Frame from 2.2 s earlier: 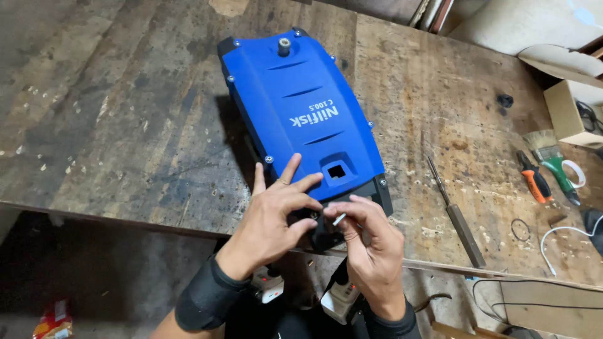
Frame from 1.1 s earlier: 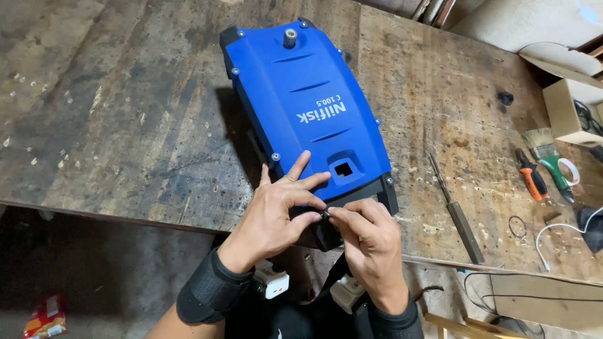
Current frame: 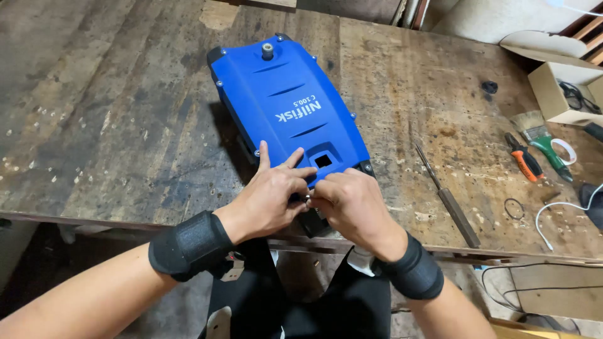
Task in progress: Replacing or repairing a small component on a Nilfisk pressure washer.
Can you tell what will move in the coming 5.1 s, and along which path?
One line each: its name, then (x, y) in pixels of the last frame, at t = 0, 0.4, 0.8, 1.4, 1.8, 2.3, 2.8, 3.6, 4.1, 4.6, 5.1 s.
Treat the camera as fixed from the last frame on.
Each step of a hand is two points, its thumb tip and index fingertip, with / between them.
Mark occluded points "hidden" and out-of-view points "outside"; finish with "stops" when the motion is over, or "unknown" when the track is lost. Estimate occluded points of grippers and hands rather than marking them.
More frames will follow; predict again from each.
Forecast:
small silver hex key: (310, 200) (320, 200) (320, 200) (322, 200) (383, 195) (398, 225) (374, 196) (329, 205) (325, 206) (329, 207) (316, 196)
left hand: (304, 211)/(307, 203) (301, 209)/(299, 207) (292, 214)/(308, 201) (299, 203)/(301, 203) (242, 185)/(243, 150) (198, 220)/(199, 188) (250, 196)/(256, 171) (291, 224)/(316, 200) (301, 211)/(306, 207) (309, 215)/(309, 212) (305, 213)/(306, 211)
right hand: (313, 201)/(320, 197) (335, 209)/(332, 200) (340, 204)/(337, 200) (338, 210)/(339, 205) (392, 206)/(396, 204) (411, 228)/(415, 228) (394, 204)/(396, 199) (343, 210)/(349, 208) (342, 212)/(345, 209) (350, 206)/(350, 204) (332, 188)/(328, 184)

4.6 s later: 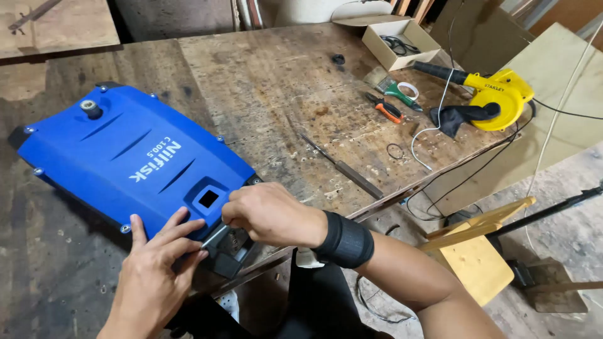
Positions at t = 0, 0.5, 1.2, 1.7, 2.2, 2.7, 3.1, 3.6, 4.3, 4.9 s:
small silver hex key: (214, 236) (197, 232) hidden hidden (213, 245) (202, 237) (201, 232) (203, 228) (194, 229) hidden
left hand: (201, 254)/(200, 251) (193, 256)/(193, 253) (194, 257)/(174, 237) (181, 271)/(166, 262) (202, 253)/(199, 240) (197, 240)/(198, 230) (197, 236)/(195, 228) (203, 236)/(200, 228) (195, 246)/(187, 245) (195, 250)/(192, 239)
right hand: (234, 224)/(233, 222) (210, 215)/(203, 213) (179, 230)/(175, 223) (178, 238)/(160, 231) (228, 237)/(227, 236) (223, 256)/(222, 245) (245, 232)/(241, 224) (241, 241)/(240, 232) (188, 246)/(195, 227) (189, 255)/(172, 251)

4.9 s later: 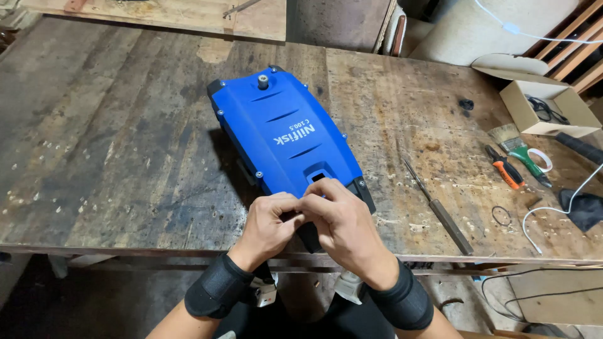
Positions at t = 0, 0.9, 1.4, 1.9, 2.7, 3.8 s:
right hand: (307, 215)/(299, 205) (318, 222)/(310, 206) (308, 216)/(307, 206) (315, 225)/(314, 212) (312, 219)/(312, 200) (302, 213)/(311, 195)

